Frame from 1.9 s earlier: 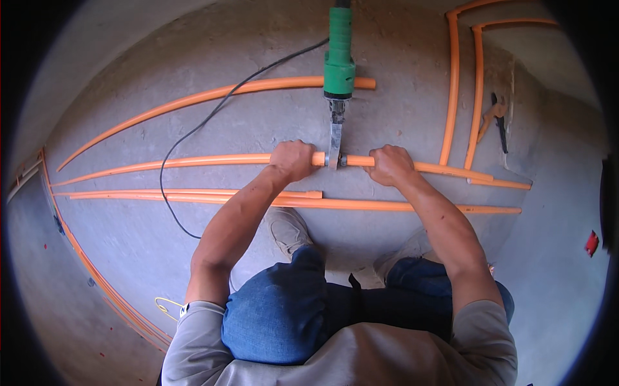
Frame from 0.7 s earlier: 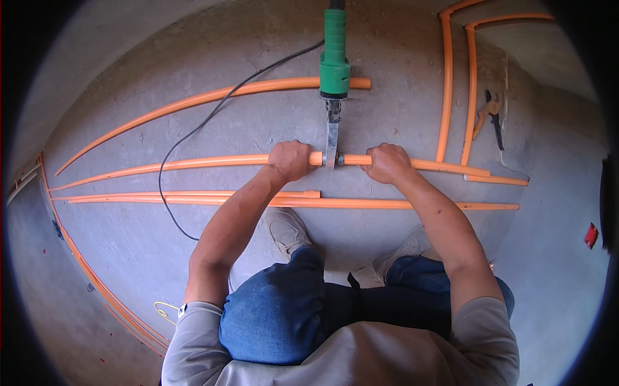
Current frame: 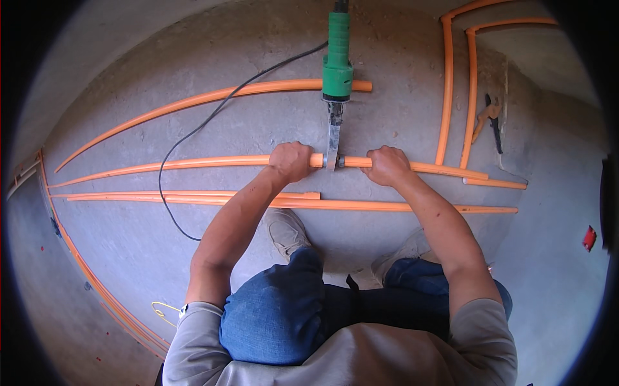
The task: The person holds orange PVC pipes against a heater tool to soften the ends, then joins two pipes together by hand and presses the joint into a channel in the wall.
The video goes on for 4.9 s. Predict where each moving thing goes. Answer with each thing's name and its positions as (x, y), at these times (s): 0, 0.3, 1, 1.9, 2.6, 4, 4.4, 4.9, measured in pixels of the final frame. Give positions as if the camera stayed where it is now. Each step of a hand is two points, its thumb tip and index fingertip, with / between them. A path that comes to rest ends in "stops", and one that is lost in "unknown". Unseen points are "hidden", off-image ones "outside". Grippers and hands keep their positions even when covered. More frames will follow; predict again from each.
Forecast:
green pipe welding heater: (337, 88) (337, 88) (337, 88) (337, 88) (337, 88) (343, 83) (349, 87) (306, 51)
short orange pipe: (419, 167) (418, 167) (417, 167) (420, 167) (421, 167) (336, 36) (409, 75) outside
right hand: (363, 166)/(374, 163) (363, 167)/(372, 161) (361, 166)/(371, 161) (360, 168)/(374, 163) (365, 168)/(375, 161) (325, 53)/(350, 37) (322, 57)/(341, 37) (287, 34)/(280, 23)

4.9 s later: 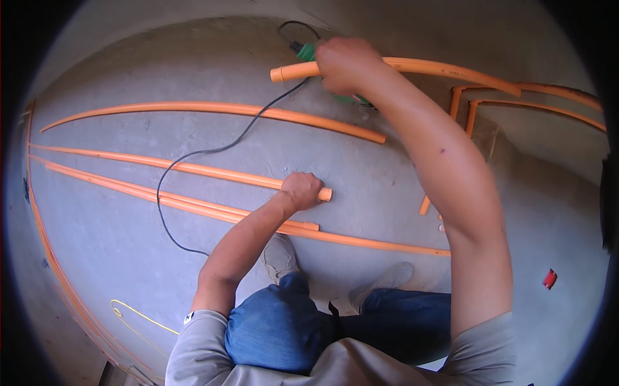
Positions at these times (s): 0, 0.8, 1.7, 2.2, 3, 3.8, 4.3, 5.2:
green pipe welding heater: (340, 95) (331, 78) (368, 87) stops
long orange pipe: (181, 167) (180, 166) (188, 168) (190, 167) stops
short orange pipe: (416, 66) (425, 87) (402, 210) (400, 209) (397, 209) stops
left hand: (322, 198)/(313, 191) (321, 198)/(313, 191) (315, 195)/(307, 185) (317, 195)/(308, 186) (316, 195)/(307, 190) (311, 196)/(305, 193) stops
right hand: (336, 77)/(331, 63) (339, 85)/(346, 57) (351, 203)/(357, 195) (349, 203)/(354, 194) (347, 203)/(352, 197) (347, 201)/(347, 198) stops

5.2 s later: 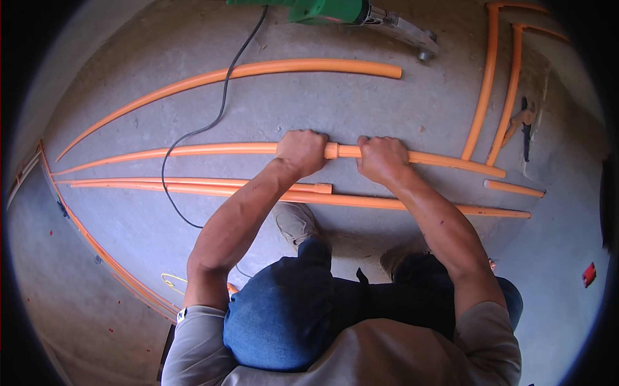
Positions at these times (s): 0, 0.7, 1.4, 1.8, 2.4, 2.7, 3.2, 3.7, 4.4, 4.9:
long orange pipe: (186, 151) (189, 153) (185, 157) (183, 153) (178, 155) (177, 156) (183, 152) (188, 156) (175, 159) (180, 154)
left hand: (321, 152)/(318, 148) (329, 153)/(315, 146) (330, 154)/(316, 144) (334, 154)/(323, 144) (331, 154)/(321, 143) (327, 152)/(319, 142) (329, 151)/(319, 143) (330, 153)/(320, 139) (321, 151)/(318, 134) (322, 154)/(323, 136)
right hand: (366, 154)/(366, 147) (361, 155)/(359, 149) (344, 164)/(361, 149) (345, 162)/(363, 149) (345, 159)/(364, 148) (344, 160)/(363, 149) (346, 161)/(365, 151) (345, 159)/(361, 142) (368, 154)/(375, 144) (368, 155)/(372, 148)

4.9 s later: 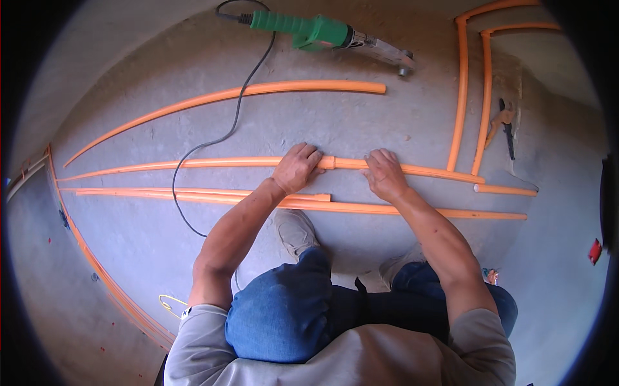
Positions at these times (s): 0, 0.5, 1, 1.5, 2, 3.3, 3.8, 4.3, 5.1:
long orange pipe: (192, 163) (192, 165) (193, 167) (186, 166) (185, 167) (198, 163) (210, 159) (207, 160) (203, 161)
right hand: (362, 169)/(366, 162) (362, 170)/(364, 162) (357, 167)/(360, 158) (373, 168)/(374, 149) (366, 168)/(368, 155) (357, 175)/(355, 165) (354, 175)/(352, 170) stops

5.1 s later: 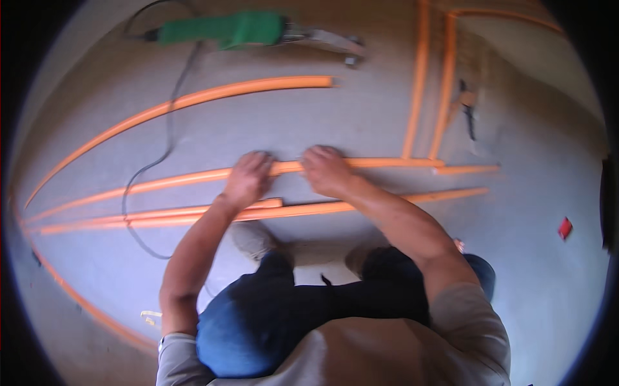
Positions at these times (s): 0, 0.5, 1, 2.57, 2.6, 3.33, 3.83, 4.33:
long orange pipe: (147, 186) (156, 184) (153, 184) (146, 192) (146, 191) (136, 194) (138, 197) (129, 197)
left hand: (272, 174)/(274, 154) (272, 172)/(273, 154) (273, 172)/(273, 154) (256, 167)/(255, 149) (254, 167)/(253, 148) (246, 167)/(244, 147) (244, 168)/(242, 152) (268, 167)/(266, 148)
right hand: (307, 172)/(307, 165) (303, 171)/(304, 166) (304, 170)/(305, 165) (341, 156)/(337, 150) (342, 156)/(338, 150) (348, 153)/(343, 147) (348, 157)/(341, 149) (376, 156)/(370, 146)

